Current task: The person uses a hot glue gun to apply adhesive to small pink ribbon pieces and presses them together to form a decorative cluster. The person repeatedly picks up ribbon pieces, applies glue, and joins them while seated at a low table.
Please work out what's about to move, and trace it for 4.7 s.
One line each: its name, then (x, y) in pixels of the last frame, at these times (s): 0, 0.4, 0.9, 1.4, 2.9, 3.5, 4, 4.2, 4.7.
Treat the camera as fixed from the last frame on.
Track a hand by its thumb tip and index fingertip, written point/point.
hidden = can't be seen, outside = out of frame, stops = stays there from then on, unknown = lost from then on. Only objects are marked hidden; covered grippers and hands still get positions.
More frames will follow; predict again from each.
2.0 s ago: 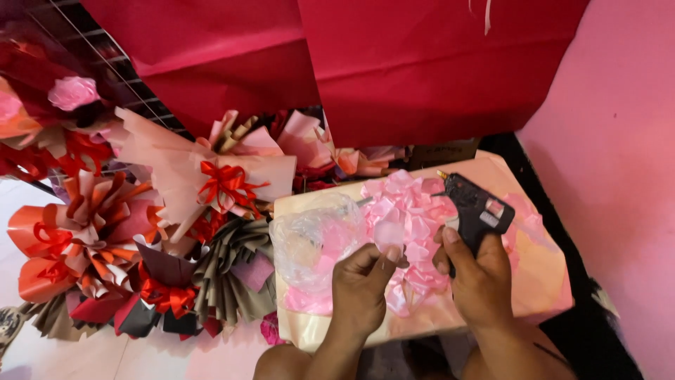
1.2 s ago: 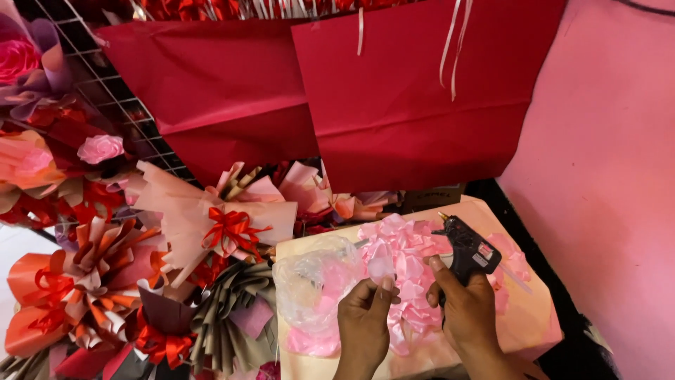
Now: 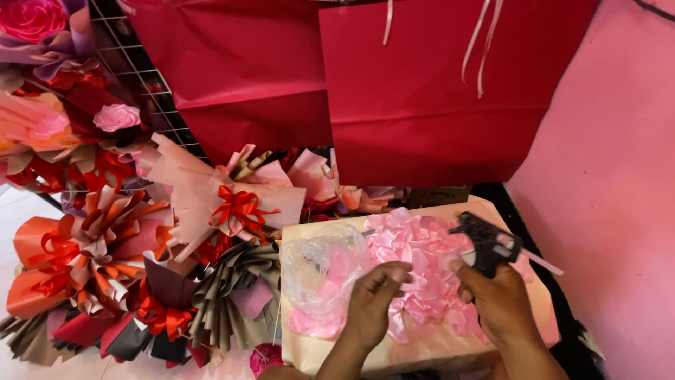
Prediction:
black hot glue gun: (488, 244) (462, 247) (482, 243) (539, 245) (493, 230) (476, 232) (463, 235) stops
pink ribbon piece: (447, 266) (428, 272) (414, 267) (416, 259) hidden hidden hidden hidden hidden
left hand: (400, 274)/(411, 272) (410, 279)/(423, 278) (388, 271)/(402, 266) (407, 249)/(412, 250) (312, 245)/(313, 247) (321, 284)/(319, 287) (320, 269)/(312, 261) (326, 267)/(308, 261) (302, 240)/(300, 252)
right hand: (453, 260)/(463, 281) (433, 270)/(446, 289) (461, 248)/(446, 259) (532, 240)/(497, 246) (477, 233)/(472, 241) (466, 235)/(454, 249) (448, 244)/(441, 258) (444, 246)/(440, 259) (443, 248)/(439, 262)

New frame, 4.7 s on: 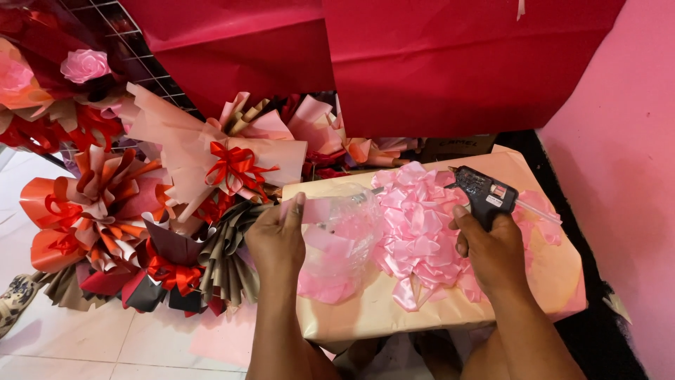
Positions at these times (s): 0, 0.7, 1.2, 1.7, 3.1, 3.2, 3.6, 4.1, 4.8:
black hot glue gun: (484, 195) (459, 207) (450, 217) (436, 222) (441, 235) (439, 236) (443, 228) (435, 240) (463, 212)
pink ribbon piece: (310, 211) (408, 229) (384, 223) (398, 232) (383, 216) (385, 219) (387, 215) (384, 213) (392, 215)
left hand: (300, 201)/(300, 213) (408, 236)/(407, 219) (383, 225)/(377, 200) (396, 234)/(392, 207) (386, 221)/(388, 257) (390, 223)/(393, 259) (390, 222)/(404, 249) (392, 222)/(405, 240) (410, 231)/(412, 247)
right hand: (459, 208)/(454, 225) (425, 232)/(426, 231) (438, 239)/(423, 228) (430, 243)/(420, 249) (419, 256)/(445, 201) (415, 256)/(444, 202) (421, 250)/(443, 204) (415, 254)/(452, 201) (432, 244)/(433, 236)

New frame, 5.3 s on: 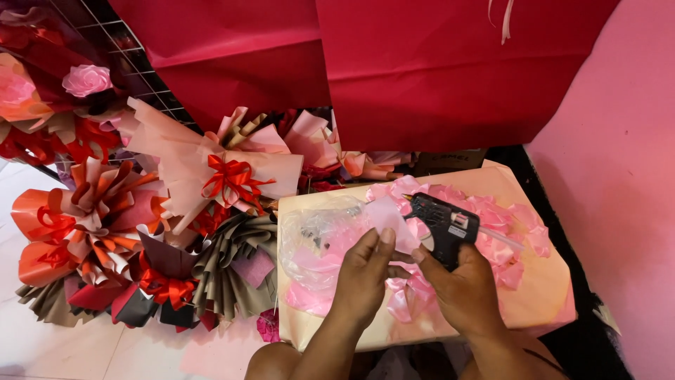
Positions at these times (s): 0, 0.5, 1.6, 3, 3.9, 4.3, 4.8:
black hot glue gun: (445, 225) (466, 215) (465, 232) (434, 236) (453, 226) (476, 217) (461, 230)
pink ribbon piece: (390, 223) (418, 265) (403, 267) (376, 232) (367, 225) (428, 269) (415, 275)
left hand: (392, 231)/(393, 254) (416, 267)/(405, 288) (417, 259)/(414, 274) (369, 227)/(389, 228) (361, 221)/(377, 243) (421, 264)/(409, 295) (417, 254)/(409, 280)
right hand: (418, 250)/(425, 258) (435, 250)/(435, 240) (437, 257)/(433, 245) (430, 257)/(422, 253) (444, 244)/(441, 229) (447, 247)/(447, 250) (432, 261)/(432, 258)

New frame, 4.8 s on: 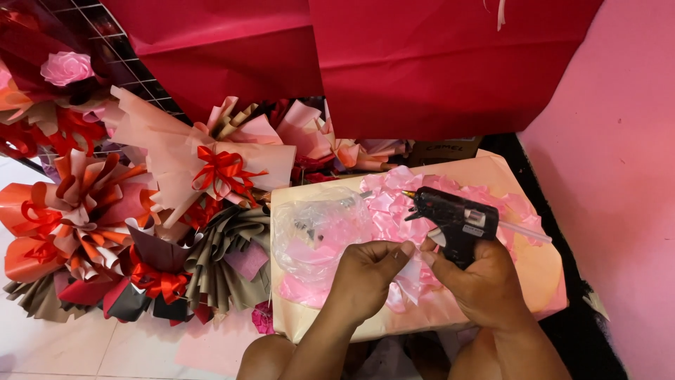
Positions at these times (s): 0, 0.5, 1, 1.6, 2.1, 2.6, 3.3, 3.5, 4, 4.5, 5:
black hot glue gun: (457, 220) (466, 215) (451, 219) (494, 206) (438, 237) (459, 225) (478, 209) (475, 208) (499, 207) (505, 200) (501, 200)
pink ribbon piece: (410, 266) (408, 258) (414, 260) (397, 226) (390, 223) (406, 228) (398, 226) (404, 226) (433, 241) (451, 230) (411, 230)
left hand: (412, 245)/(404, 271) (416, 250)/(419, 250) (422, 257)/(426, 256) (393, 233)/(402, 258) (390, 226)/(406, 253) (408, 239)/(408, 270) (408, 238)/(409, 253) (411, 244)/(412, 255) (432, 260)/(435, 263) (385, 235)/(392, 222) (387, 232)/(403, 227)
right hand: (427, 252)/(427, 248) (443, 248)/(435, 241) (428, 247)/(430, 243) (449, 231)/(452, 229) (406, 258)/(447, 207) (423, 246)/(434, 237) (442, 232)/(449, 232) (442, 231)/(441, 231) (454, 230)/(457, 224) (464, 222)/(473, 240) (504, 212)/(486, 211)

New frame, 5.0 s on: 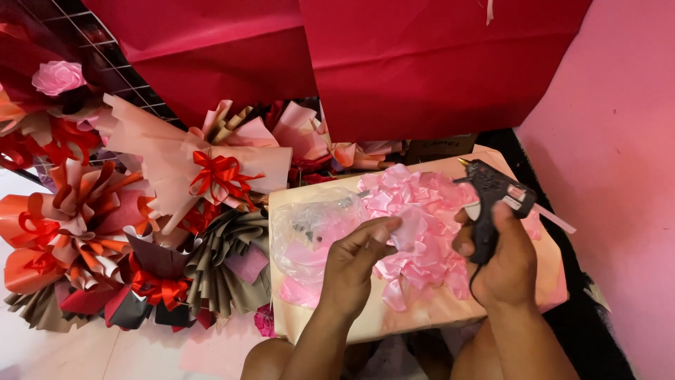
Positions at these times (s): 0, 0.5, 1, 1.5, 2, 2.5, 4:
black hot glue gun: (497, 195) (462, 204) (459, 205) (501, 198) (469, 199) (546, 190) (467, 204)
pink ribbon piece: (407, 228) (417, 224) (409, 218) (402, 216) (426, 224) hidden hidden
left hand: (384, 232)/(400, 225) (396, 242)/(407, 223) (408, 243)/(382, 231) (403, 239)/(384, 225) (403, 243)/(414, 225) (407, 232)/(408, 214) (374, 214)/(398, 205)
right hand: (501, 207)/(482, 207) (422, 235)/(430, 226) (428, 229)/(439, 237) (463, 213)/(470, 202) (436, 225)/(447, 225) (507, 204)/(506, 211) (461, 236)/(463, 239)

